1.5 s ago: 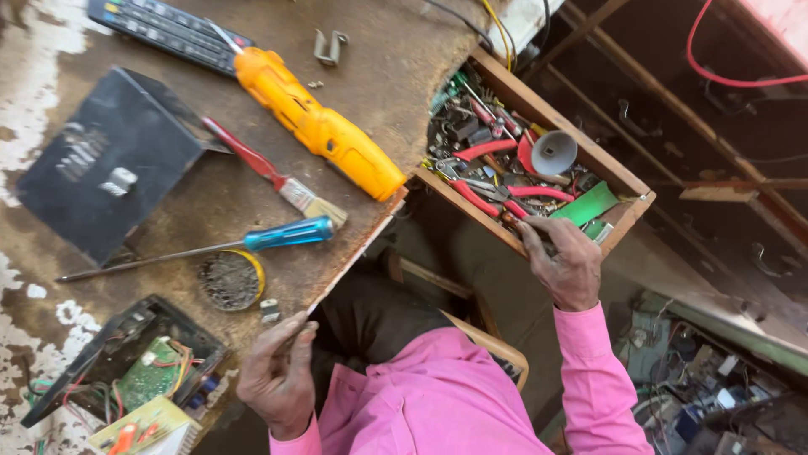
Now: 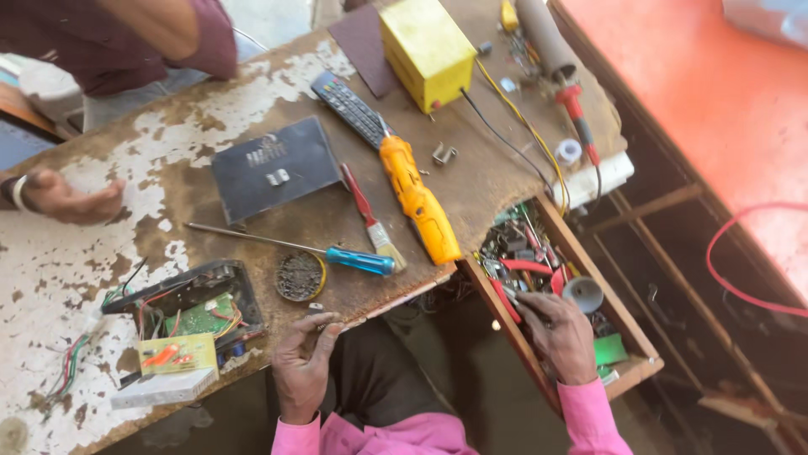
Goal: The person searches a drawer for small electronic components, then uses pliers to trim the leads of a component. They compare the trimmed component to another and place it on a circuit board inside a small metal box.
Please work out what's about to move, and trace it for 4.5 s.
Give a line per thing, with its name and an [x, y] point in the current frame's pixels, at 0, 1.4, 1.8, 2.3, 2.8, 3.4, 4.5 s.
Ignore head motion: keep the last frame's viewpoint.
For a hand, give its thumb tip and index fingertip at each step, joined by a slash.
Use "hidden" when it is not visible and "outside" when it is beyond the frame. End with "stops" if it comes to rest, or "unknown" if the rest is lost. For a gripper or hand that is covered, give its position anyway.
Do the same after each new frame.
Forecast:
red-handled needle-nose pliers: [508, 297] [565, 320] [545, 311] [528, 311] [444, 414] [392, 429] [362, 386]
small multi-pin IC chip: [321, 327] hidden hidden hidden [303, 379] [303, 393] [299, 403]
left hand: [333, 330]/[328, 318] [345, 380]/[346, 359] [315, 395]/[317, 374] [298, 392]/[301, 371] [302, 389]/[306, 363] [307, 403]/[309, 374] [308, 413]/[305, 385]
right hand: [522, 310]/[522, 293] [559, 302]/[561, 289] [549, 288]/[548, 283] [534, 292]/[530, 294] [470, 366]/[455, 378] [382, 429]/[373, 410] [381, 384]/[346, 352]

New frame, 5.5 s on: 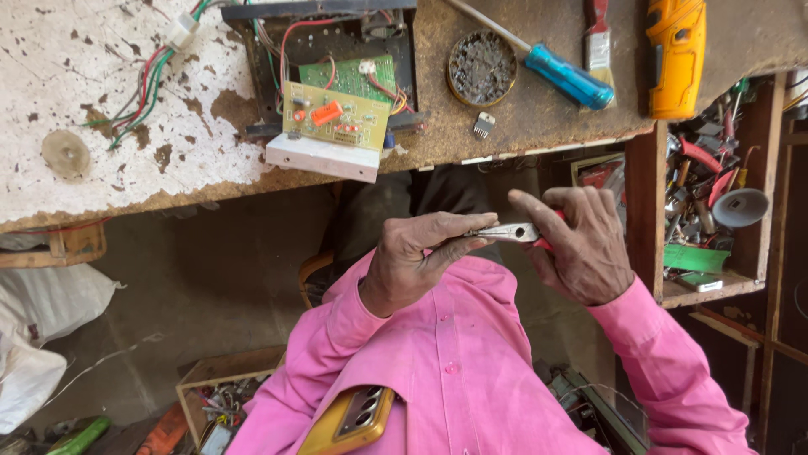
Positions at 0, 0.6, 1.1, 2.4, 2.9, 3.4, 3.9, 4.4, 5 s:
red-handled needle-nose pliers: [530, 234] [532, 236] [531, 238] [482, 269] [502, 265] [507, 265] [514, 259] stops
left hand: [477, 243]/[486, 214] [478, 248]/[489, 219] [483, 248]/[494, 221] [466, 235]/[471, 203] [471, 229]/[478, 210] [471, 232]/[480, 206] [469, 230]/[479, 210] [467, 234]/[480, 218] [466, 237]/[477, 217]
right hand: [528, 246]/[519, 194] [528, 246]/[516, 191] [527, 249]/[515, 198] [468, 284]/[451, 270] [488, 276]/[488, 257] [495, 273]/[495, 242] [505, 268]/[507, 227] [498, 274]/[498, 243] [504, 270]/[505, 224]

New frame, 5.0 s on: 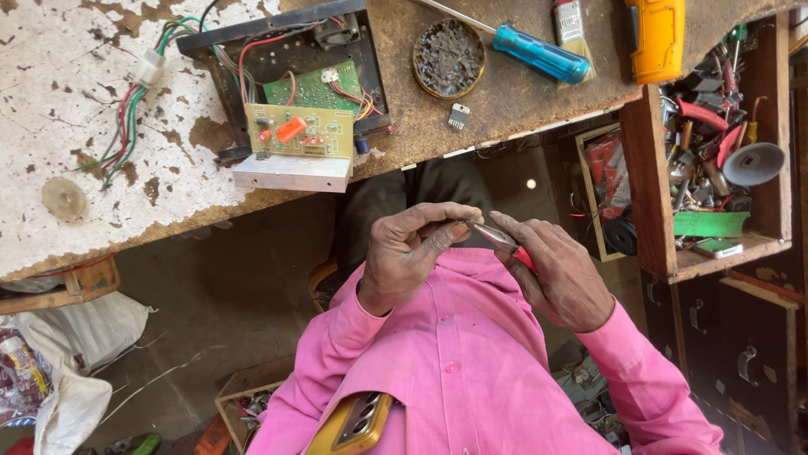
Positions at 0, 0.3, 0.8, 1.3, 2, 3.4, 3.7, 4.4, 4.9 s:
red-handled needle-nose pliers: [513, 248] [513, 249] [513, 250] [505, 249] [507, 246] [507, 243] [505, 245] [504, 248] [498, 262]
right hand: [502, 258]/[497, 212] [500, 259]/[496, 211] [501, 260]/[493, 213] [493, 256]/[490, 214] [498, 255]/[496, 196] [497, 250]/[492, 198] [483, 247]/[492, 223] [485, 261]/[467, 238] [485, 276]/[479, 253]

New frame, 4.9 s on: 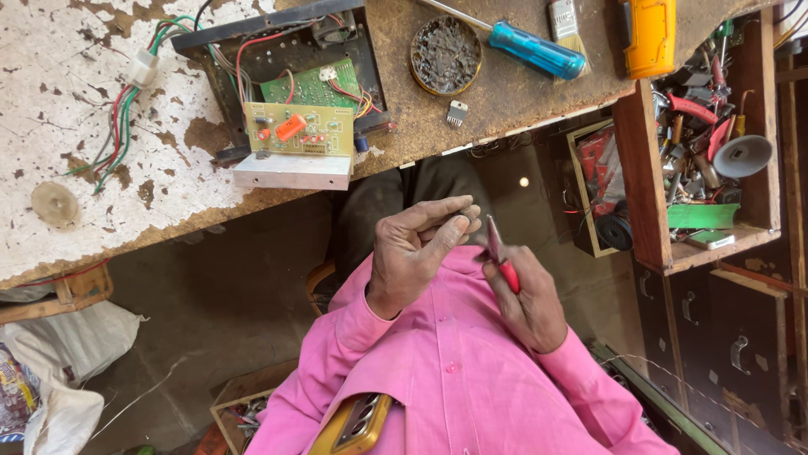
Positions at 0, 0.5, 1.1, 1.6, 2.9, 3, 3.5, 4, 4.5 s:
red-handled needle-nose pliers: [500, 257] [502, 252] [501, 256] [498, 259] [528, 251] [527, 250] [523, 251] [516, 256] [513, 254]
small multi-pin IC chip: [465, 215] [471, 217] [473, 223] [469, 224] [466, 241] [468, 243] [467, 241] [463, 244] [464, 237]
left hand: [461, 224]/[465, 198] [467, 227]/[471, 198] [467, 230]/[471, 205] [467, 232]/[473, 212] [460, 247]/[467, 231] [461, 248]/[468, 232] [462, 250]/[466, 232] [462, 248]/[464, 235] [464, 242]/[465, 226]
right hand: [488, 272]/[481, 249] [488, 259]/[491, 218] [487, 262]/[489, 216] [467, 282]/[487, 269] [522, 250]/[527, 207] [522, 251]/[528, 204] [516, 249]/[524, 200] [512, 252]/[509, 217] [514, 248]/[512, 224]

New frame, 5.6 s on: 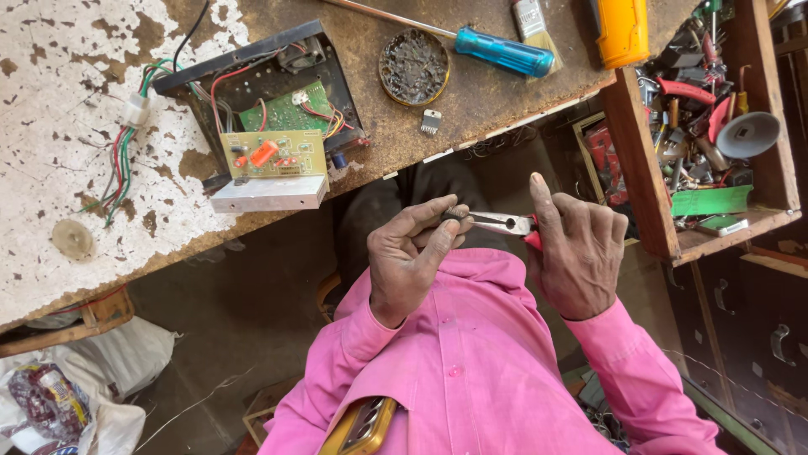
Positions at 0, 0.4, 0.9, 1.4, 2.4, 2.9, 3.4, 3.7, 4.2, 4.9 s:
red-handled needle-nose pliers: [528, 227] [519, 228] [516, 228] [516, 233] [515, 236] [522, 232] [615, 181] [718, 129] [682, 152] [682, 152]
grey and red plastic cone: [747, 134] [747, 134] [747, 134] [747, 134] [747, 134] [747, 134] [747, 134] [758, 125] [725, 111] [725, 111]
left hand: [450, 228]/[449, 199] [450, 231]/[446, 200] [451, 234]/[446, 204] [451, 237]/[448, 216] [453, 243]/[453, 219] [451, 240]/[454, 216] [445, 231]/[446, 205] [455, 227]/[456, 210] [464, 225]/[459, 206] [449, 220]/[447, 204]
right hand: [528, 228]/[539, 178] [522, 224]/[530, 178] [520, 224]/[526, 179] [514, 234]/[520, 195] [507, 241]/[513, 207] [522, 235]/[522, 181] [609, 195]/[632, 167] [699, 153]/[731, 136] [467, 228]/[476, 198] [470, 215]/[482, 206]

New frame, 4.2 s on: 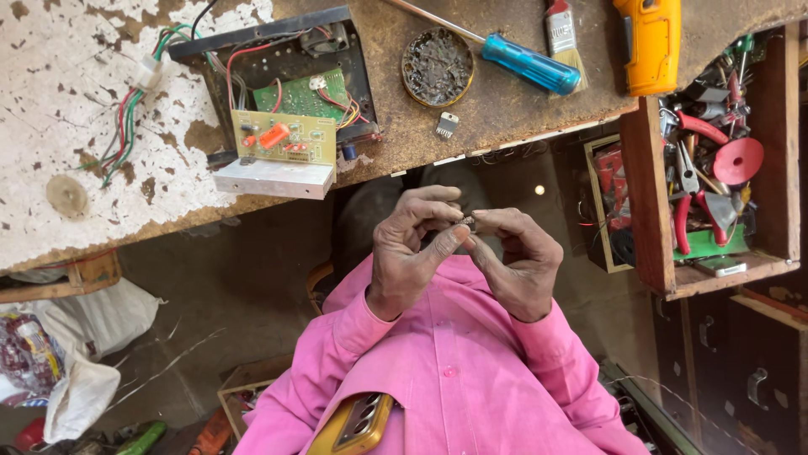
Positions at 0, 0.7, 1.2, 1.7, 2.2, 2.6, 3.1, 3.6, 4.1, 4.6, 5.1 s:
small multi-pin IC chip: [466, 222] [466, 226] [464, 231] [458, 231] [452, 222] [425, 208] [434, 202] [451, 219] [433, 222] [439, 219] [441, 219]
left hand: [462, 237]/[459, 218] [447, 231]/[448, 215] [449, 233]/[444, 219] [441, 237]/[437, 225] [433, 228]/[426, 218] [409, 216]/[401, 204] [423, 209]/[412, 183] [446, 228]/[440, 204] [427, 233]/[428, 212] [430, 231]/[423, 215] [434, 229]/[428, 213]
right hand: [464, 240]/[477, 211] [469, 227]/[482, 221] [469, 233]/[482, 226] [465, 234]/[473, 226] [463, 218]/[468, 215] [441, 210]/[443, 204] [444, 207]/[454, 195] [457, 221]/[468, 210] [440, 233]/[444, 219] [462, 228]/[450, 217] [446, 221]/[448, 207]

